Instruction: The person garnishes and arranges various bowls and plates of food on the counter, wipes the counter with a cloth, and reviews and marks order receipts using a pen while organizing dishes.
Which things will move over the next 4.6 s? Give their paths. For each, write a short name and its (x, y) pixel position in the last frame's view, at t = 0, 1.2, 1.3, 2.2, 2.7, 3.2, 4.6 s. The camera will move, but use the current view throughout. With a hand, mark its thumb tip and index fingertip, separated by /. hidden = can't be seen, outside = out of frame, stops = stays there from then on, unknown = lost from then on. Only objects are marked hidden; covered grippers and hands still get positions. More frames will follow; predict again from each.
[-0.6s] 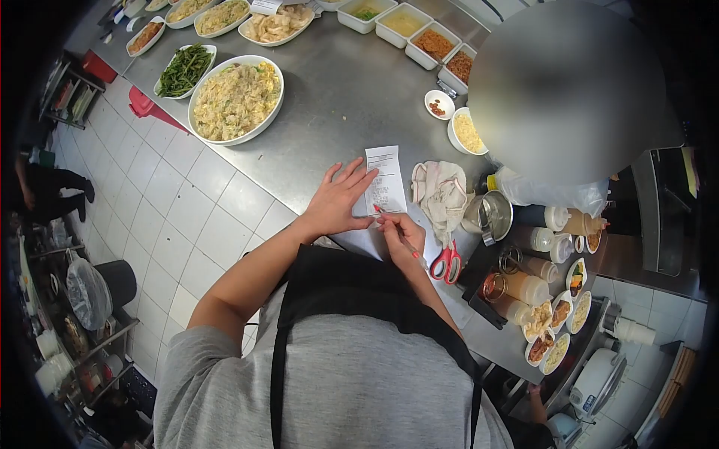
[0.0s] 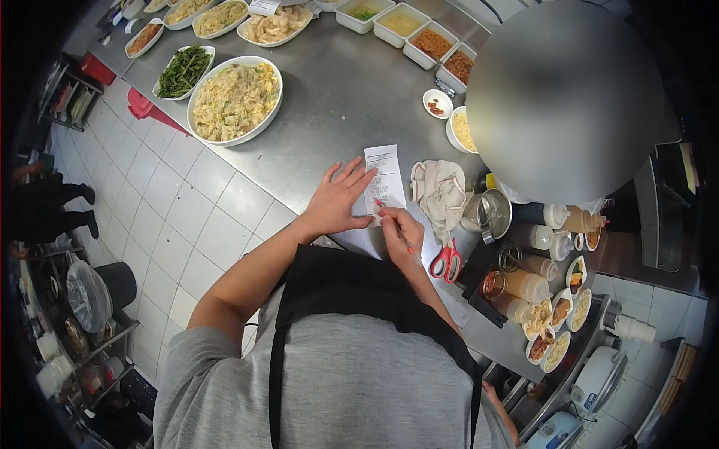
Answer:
white paper order receipt: (383, 181) (382, 182) (381, 182) (383, 180) (380, 182) (431, 1) hidden
red pen: (398, 229) (405, 218) (403, 216) (392, 215) (412, 207) (382, 166) (382, 166)
right hand: (388, 216)/(386, 211) (395, 208)/(389, 204) (395, 206)/(389, 202) (381, 207)/(378, 200) (403, 199)/(400, 193) (411, 203)/(408, 181) (405, 207)/(400, 204)

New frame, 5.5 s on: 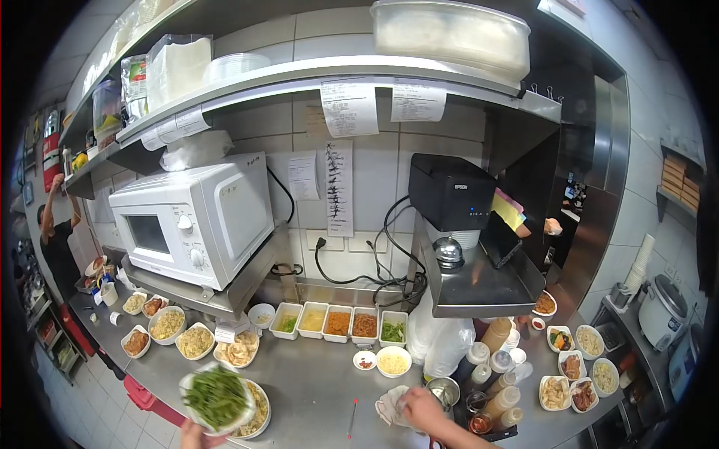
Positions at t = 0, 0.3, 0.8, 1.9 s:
white plate of green vegetables: (217, 398) (326, 435) (316, 422) (317, 435)
left hand: (203, 423)/(208, 419) outside (294, 440)/(303, 437) outside
right hand: (408, 408)/(404, 404) (445, 400)/(447, 397) (443, 402)/(455, 398) (464, 408)/(462, 408)

